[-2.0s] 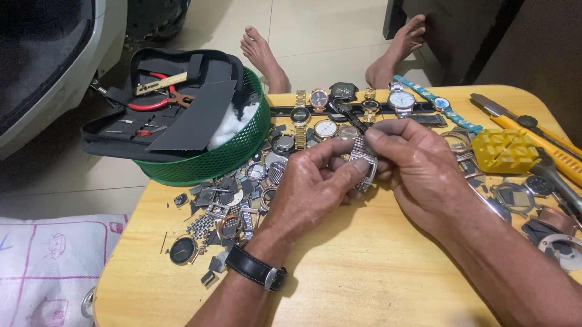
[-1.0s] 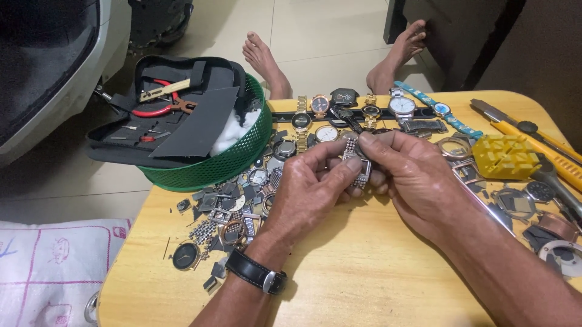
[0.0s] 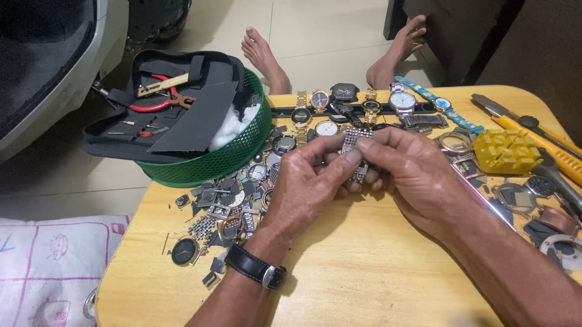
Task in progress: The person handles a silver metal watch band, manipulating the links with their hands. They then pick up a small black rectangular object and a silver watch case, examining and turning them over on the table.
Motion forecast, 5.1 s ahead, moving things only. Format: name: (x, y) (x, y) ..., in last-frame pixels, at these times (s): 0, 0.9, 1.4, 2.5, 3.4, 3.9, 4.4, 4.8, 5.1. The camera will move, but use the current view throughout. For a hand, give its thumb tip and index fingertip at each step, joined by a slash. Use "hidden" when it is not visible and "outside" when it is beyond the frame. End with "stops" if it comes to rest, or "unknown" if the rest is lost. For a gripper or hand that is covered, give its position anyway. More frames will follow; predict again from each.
left hand: (354, 163)/(347, 137) (356, 164)/(350, 139) (356, 164)/(350, 141) (357, 162)/(356, 147) (359, 165)/(359, 151) (356, 161)/(355, 141) (355, 159)/(349, 135) (351, 158)/(356, 139) (360, 165)/(361, 144)
right hand: (366, 149)/(361, 149) (368, 142)/(366, 152) (372, 137)/(366, 152) (373, 136)/(363, 149) (370, 137)/(367, 145) (366, 144)/(358, 144) (368, 146)/(362, 152) (368, 143)/(360, 154) (369, 137)/(363, 150)

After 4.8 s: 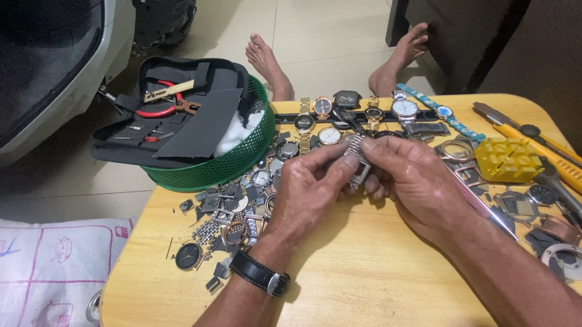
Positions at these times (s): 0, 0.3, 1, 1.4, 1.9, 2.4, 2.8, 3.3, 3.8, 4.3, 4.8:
silver rectangular watch with metal link band: (358, 163) (364, 171) (356, 155) (353, 151) (367, 163) (372, 173) (359, 162) (358, 160) (355, 161) (356, 161) (363, 168)
left hand: (353, 165)/(358, 146) (361, 172)/(362, 151) (346, 163)/(345, 140) (343, 164)/(339, 142) (357, 176)/(356, 151) (361, 183)/(364, 168) (352, 170)/(349, 149) (350, 168)/(347, 146) (347, 165)/(348, 149) (347, 165)/(348, 147) (355, 171)/(358, 154)
right hand: (369, 149)/(361, 160) (371, 144)/(364, 157) (363, 154)/(361, 152) (362, 165)/(354, 147) (365, 154)/(365, 154) (363, 152)/(365, 153) (366, 155)/(367, 159) (368, 152)/(364, 156) (368, 153)/(360, 158) (368, 152)/(360, 155) (367, 152)/(370, 132)

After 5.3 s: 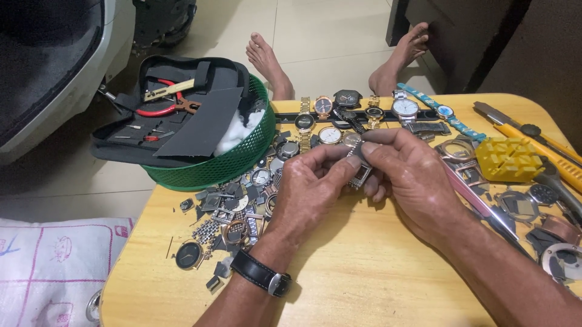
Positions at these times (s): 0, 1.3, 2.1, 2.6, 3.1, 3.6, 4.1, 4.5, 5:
silver rectangular watch with metal link band: (360, 168) (356, 177) (351, 177) (355, 173) (354, 171) (360, 168) (361, 170) (362, 166) (357, 157)
left hand: (354, 167)/(356, 155) (354, 166)/(355, 162) (350, 164)/(353, 164) (354, 169)/(357, 155) (353, 168)/(352, 156) (358, 177)/(358, 152) (359, 178)/(361, 152) (358, 176)/(355, 148) (352, 170)/(346, 145)
right hand: (371, 150)/(363, 139) (367, 154)/(364, 153) (361, 157)/(360, 164) (367, 156)/(367, 164) (367, 157)/(365, 156) (366, 158)/(363, 150) (366, 157)/(364, 151) (366, 151)/(367, 157) (366, 156)/(365, 158)

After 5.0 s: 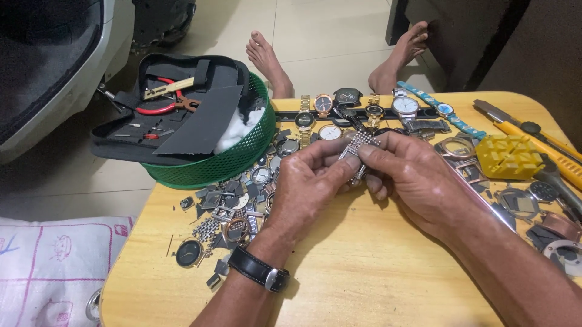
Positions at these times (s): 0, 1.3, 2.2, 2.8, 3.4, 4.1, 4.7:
silver rectangular watch with metal link band: (357, 154) (359, 169) (362, 172) (359, 165) (357, 157) (354, 149) (355, 149)
left hand: (353, 168)/(347, 142) (358, 173)/(356, 150) (361, 173)/(360, 157) (357, 167)/(357, 151) (352, 163)/(354, 149) (341, 159)/(343, 143) (346, 160)/(343, 138)
right hand: (367, 154)/(365, 156) (367, 149)/(368, 155) (369, 150)/(370, 157) (370, 148)/(367, 156) (366, 156)/(358, 154) (367, 154)/(358, 145) (367, 156)/(362, 152)

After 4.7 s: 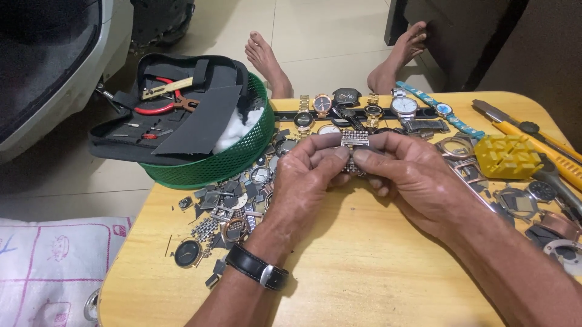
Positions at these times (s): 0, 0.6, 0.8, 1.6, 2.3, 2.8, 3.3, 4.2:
silver rectangular watch with metal link band: (354, 148) (353, 148) (359, 161) (356, 145) (355, 141) (351, 156) (356, 148) (359, 156)
left hand: (344, 159)/(342, 137) (341, 153)/(341, 135) (348, 158)/(352, 137) (350, 165)/(346, 125) (341, 154)/(329, 118) (333, 141)/(336, 123) (346, 153)/(342, 146) (348, 156)/(355, 141)
right hand: (366, 155)/(361, 151) (366, 154)/(362, 152) (370, 145)/(373, 158) (367, 153)/(362, 153) (363, 150)/(358, 156) (366, 154)/(357, 156) (365, 157)/(356, 150) (374, 135)/(368, 152)

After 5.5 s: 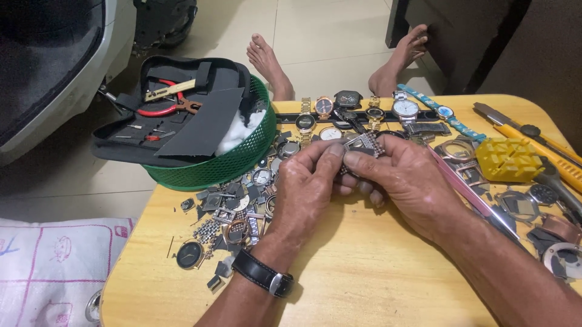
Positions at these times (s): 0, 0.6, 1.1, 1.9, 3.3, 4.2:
silver rectangular watch with metal link band: (360, 149) (363, 165) (360, 153) (356, 160) (335, 164) (349, 167)
small dark sandpaper piece: hidden (361, 146) (380, 135) (362, 143) (358, 158) (357, 159)
left hand: (341, 155)/(351, 146) (355, 163)/(365, 154) (367, 171)/(354, 138) (344, 159)/(357, 182) (338, 143)/(334, 163) (338, 148)/(335, 172)
right hand: (358, 158)/(367, 159) (365, 150)/(358, 157) (387, 133)/(370, 146) (369, 146)/(371, 164) (364, 170)/(356, 163) (365, 164)/(359, 161)

